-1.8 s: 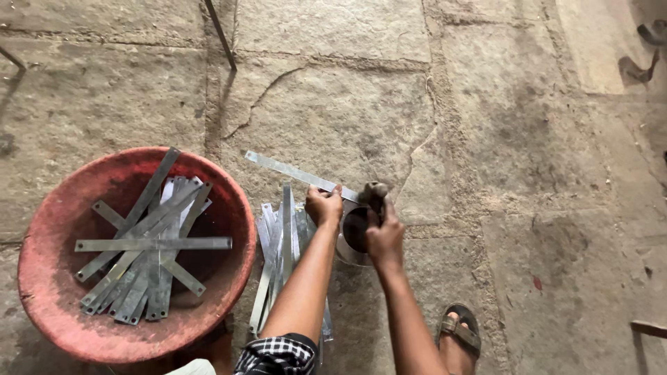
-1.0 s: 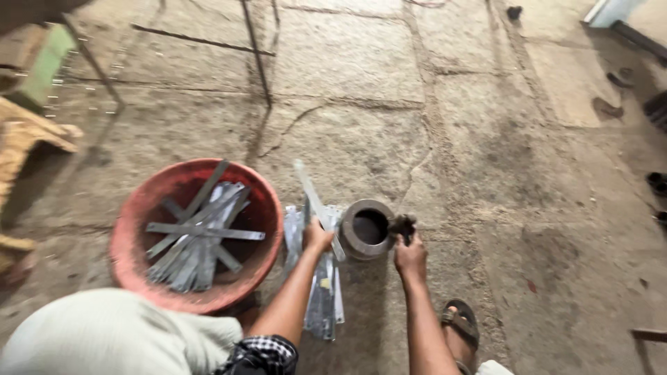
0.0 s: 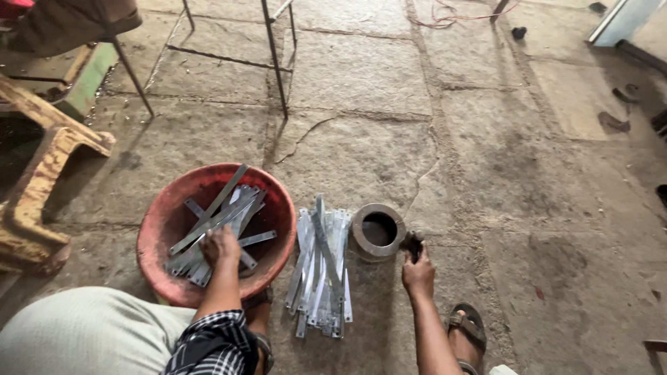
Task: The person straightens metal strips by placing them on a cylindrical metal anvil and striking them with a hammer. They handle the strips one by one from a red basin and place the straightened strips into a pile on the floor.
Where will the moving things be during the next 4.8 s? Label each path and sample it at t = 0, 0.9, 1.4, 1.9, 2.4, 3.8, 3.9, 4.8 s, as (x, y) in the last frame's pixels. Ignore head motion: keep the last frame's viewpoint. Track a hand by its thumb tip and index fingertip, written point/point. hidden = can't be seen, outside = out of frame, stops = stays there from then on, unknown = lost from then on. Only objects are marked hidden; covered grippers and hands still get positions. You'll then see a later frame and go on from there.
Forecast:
ball-peen hammer: (414, 250) (411, 250) (405, 217) (389, 206) (396, 213) (385, 201) (391, 196) (405, 232)
flat metal strip: (229, 245) (290, 200) (327, 205) (325, 204) (323, 205) (329, 191) (329, 191) (325, 237)
left hand: (229, 224)/(223, 230) (313, 192)/(307, 195) (354, 206)/(342, 203) (352, 205)/(338, 202) (352, 203)/(334, 206) (323, 185)/(318, 184) (324, 186)/(318, 184) (336, 234)/(324, 220)
right hand: (408, 251)/(425, 241) (404, 251)/(419, 240) (398, 217)/(410, 207) (392, 214)/(397, 195) (392, 216)/(405, 206) (385, 207)/(387, 196) (386, 198)/(390, 186) (403, 242)/(413, 222)

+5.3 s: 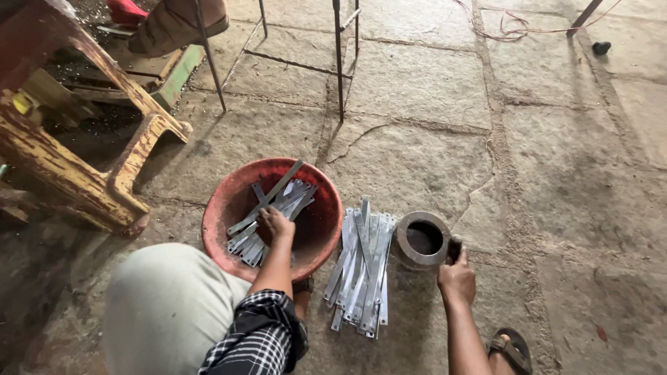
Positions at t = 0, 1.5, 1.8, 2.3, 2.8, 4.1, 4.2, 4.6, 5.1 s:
ball-peen hammer: (453, 255) (460, 259) (462, 261) (463, 260) (463, 261) (458, 194) (440, 211) (461, 202) (438, 217)
bunch of metal strips: (271, 221) (290, 230) (291, 231) (291, 233) (289, 225) stops
flat metal strip: hidden hidden hidden hidden (312, 222) (379, 216) stops
left hand: (289, 218)/(274, 211) (304, 236)/(293, 223) (295, 226)/(294, 223) (299, 234)/(291, 229) (307, 234)/(304, 224) (404, 213)/(389, 213) stops
right hand: (450, 263)/(466, 246) (454, 259)/(472, 252) (456, 261)/(474, 254) (456, 261)/(476, 254) (457, 261)/(478, 254) (453, 196)/(463, 183) (434, 212)/(439, 206) (455, 203)/(467, 189) (435, 222)/(449, 211)

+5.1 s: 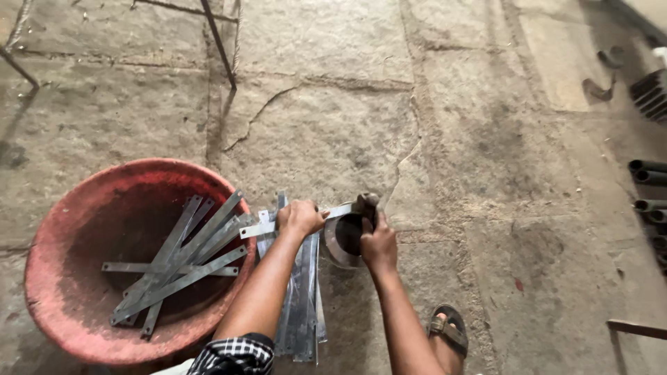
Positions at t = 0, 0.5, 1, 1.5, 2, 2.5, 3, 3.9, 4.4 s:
ball-peen hammer: (370, 214) (403, 218) (367, 213) (375, 218) (394, 243) (395, 254) (398, 253) (385, 208) (406, 220)
flat metal strip: (300, 220) (312, 185) (297, 189) (298, 191) (290, 239) (295, 262) hidden hidden hidden
flat metal strip: (180, 284) (180, 284) (180, 284) (180, 284) (180, 284) (192, 291) (316, 217) (307, 208) (329, 169)
left hand: (330, 214)/(312, 215) (316, 178)/(310, 177) (302, 183)/(295, 183) (300, 184)/(294, 184) (301, 233)/(299, 228) (206, 278)/(195, 272) (341, 203)/(327, 200) (337, 209)/(317, 210) (332, 175)/(333, 178)
right hand: (368, 221)/(382, 204) (397, 217)/(405, 206) (365, 220)/(376, 206) (369, 219)/(373, 222) (386, 245)/(394, 238) (389, 256)/(399, 247) (390, 254)/(405, 242) (384, 213)/(390, 200) (400, 219)/(402, 216)

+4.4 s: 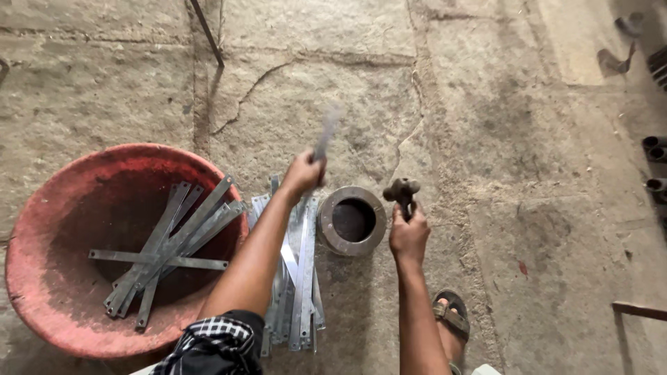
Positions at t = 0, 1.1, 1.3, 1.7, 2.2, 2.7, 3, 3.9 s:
ball-peen hammer: (404, 205) (373, 203) (385, 217) (379, 231) (386, 244) (388, 244) (391, 241) (390, 184)
flat metal strip: (321, 151) (301, 170) (291, 175) (277, 209) (296, 273) stops
flat metal strip: (179, 230) (179, 230) (179, 230) (179, 230) (179, 230) (185, 243) (280, 202) (294, 195)
left hand: (326, 157)/(328, 160) (305, 165)/(299, 163) (296, 168)/(290, 167) (292, 205)/(281, 199) (232, 229)/(230, 227) (203, 234)/(204, 230) (324, 182)/(318, 179) (340, 187)/(326, 186)
right hand: (398, 204)/(400, 200) (369, 206)/(381, 193) (379, 217)/(392, 208) (374, 238)/(386, 217) (379, 248)/(395, 233) (379, 247)/(398, 232) (384, 244)/(400, 230) (381, 187)/(384, 176)

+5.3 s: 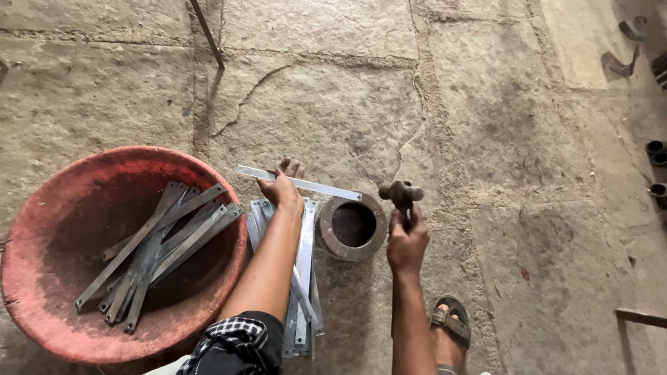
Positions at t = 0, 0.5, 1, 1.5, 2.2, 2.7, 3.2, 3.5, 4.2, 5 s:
ball-peen hammer: (403, 210) (370, 203) (369, 204) (383, 209) (387, 246) (389, 248) (388, 248) (390, 243) (376, 201) (416, 218)
flat metal strip: (129, 248) (129, 248) (129, 248) (129, 248) (129, 248) (149, 250) (240, 211) (296, 215) (297, 210) (301, 165)
left hand: (275, 167)/(263, 167) (276, 164)/(270, 165) (274, 166)/(265, 164) (271, 164)/(261, 161) (228, 212)/(226, 205) (145, 238)/(147, 238) (253, 195)/(253, 199) (318, 204)/(302, 201) (316, 203)/(300, 202) (314, 162)/(303, 159)
right hand: (396, 211)/(398, 201) (372, 206)/(380, 189) (370, 206)/(375, 193) (377, 213)/(384, 210) (384, 251)/(393, 238) (382, 251)/(393, 241) (383, 251)/(394, 240) (384, 245)/(394, 238) (376, 205)/(375, 202) (410, 217)/(410, 214)

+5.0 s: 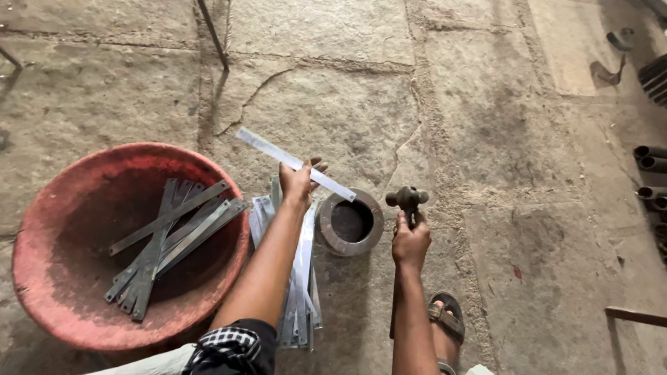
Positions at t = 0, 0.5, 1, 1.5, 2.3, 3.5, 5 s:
ball-peen hammer: (407, 214) (395, 198) (370, 197) (392, 227) (396, 247) (395, 232) (420, 220)
flat metal strip: (296, 165) (289, 177) (290, 176) (291, 202) hidden hidden hidden
flat metal strip: (169, 218) (169, 218) (169, 218) (169, 218) (172, 223) (303, 191) (312, 148)
left hand: (309, 162)/(298, 159) (299, 172)/(284, 171) (300, 172)/(286, 170) (298, 198)/(290, 191) (188, 220)/(181, 216) (329, 194)/(333, 189) (293, 138)/(290, 130)
right hand: (401, 213)/(402, 210) (385, 199)/(391, 184) (361, 198)/(365, 190) (384, 229)/(393, 226) (390, 248)/(398, 244) (390, 234)/(395, 226) (414, 211)/(419, 204)

